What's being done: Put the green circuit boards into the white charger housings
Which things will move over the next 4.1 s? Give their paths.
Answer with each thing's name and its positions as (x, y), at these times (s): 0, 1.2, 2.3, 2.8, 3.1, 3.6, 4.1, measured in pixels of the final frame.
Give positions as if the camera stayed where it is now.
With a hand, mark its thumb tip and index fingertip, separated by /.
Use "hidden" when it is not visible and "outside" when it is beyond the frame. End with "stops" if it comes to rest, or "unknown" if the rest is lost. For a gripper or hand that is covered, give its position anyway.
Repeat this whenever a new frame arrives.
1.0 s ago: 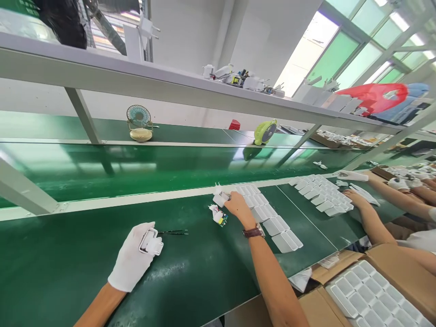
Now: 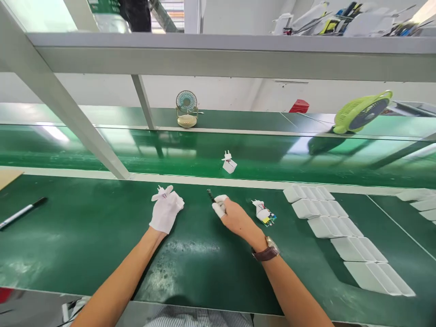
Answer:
white charger housing with plug: (163, 193) (193, 211) (193, 215) (189, 214) stops
black tweezers: (213, 198) (219, 217) (216, 221) (210, 227) stops
left hand: (177, 193)/(173, 188) (190, 197)/(196, 203) (195, 199)/(198, 204) (191, 200)/(196, 204) stops
right hand: (215, 205)/(212, 203) (207, 216)/(202, 211) (206, 219)/(199, 214) (202, 226)/(195, 221) stops

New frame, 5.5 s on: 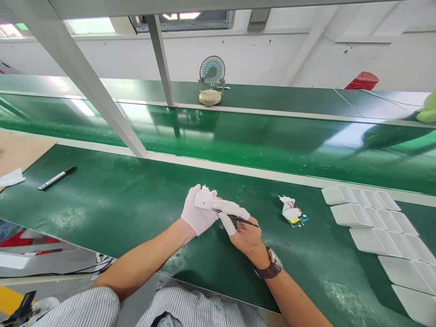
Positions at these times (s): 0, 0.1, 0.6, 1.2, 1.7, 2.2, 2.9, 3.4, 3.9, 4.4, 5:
white charger housing with plug: (204, 199) (204, 199) (204, 199) (206, 198) (206, 198) (204, 193) (217, 197) (220, 199) stops
black tweezers: (236, 217) (235, 217) (234, 217) (236, 214) (235, 214) (252, 203) (235, 188) stops
left hand: (202, 183)/(211, 190) (202, 183)/(212, 191) (201, 184)/(211, 191) (196, 182)/(207, 191) (198, 182)/(208, 192) (194, 180)/(201, 187) (210, 185)/(222, 188) (213, 187)/(227, 194) (216, 188)/(227, 193) (217, 192)/(228, 195) (215, 185)/(230, 201)
right hand: (220, 214)/(217, 208) (220, 214)/(217, 209) (219, 214)/(217, 211) (222, 211)/(218, 205) (221, 212)/(218, 203) (240, 199)/(234, 186) (220, 209)/(226, 184) (221, 209)/(227, 183) (221, 212)/(227, 187) (226, 210)/(225, 188) (220, 209)/(227, 202)

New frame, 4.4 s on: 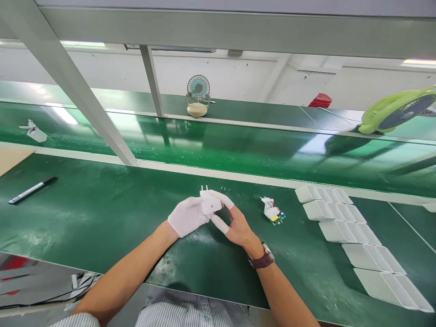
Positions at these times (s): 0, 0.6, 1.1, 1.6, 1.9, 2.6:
white charger housing with plug: (211, 203) (210, 203) (209, 203) (198, 192) (202, 195) (201, 199)
black tweezers: (223, 191) (223, 191) (223, 191) (223, 191) (221, 196) (136, 186)
left hand: (205, 195)/(215, 198) (203, 188)/(217, 203) (202, 188)/(217, 205) (204, 195)/(202, 190) (203, 206)/(201, 183) (141, 185)/(145, 181)
right hand: (214, 212)/(212, 191) (209, 211)/(214, 204) (208, 213)/(214, 206) (211, 205)/(218, 193) (224, 202)/(223, 201) (207, 219)/(200, 212)

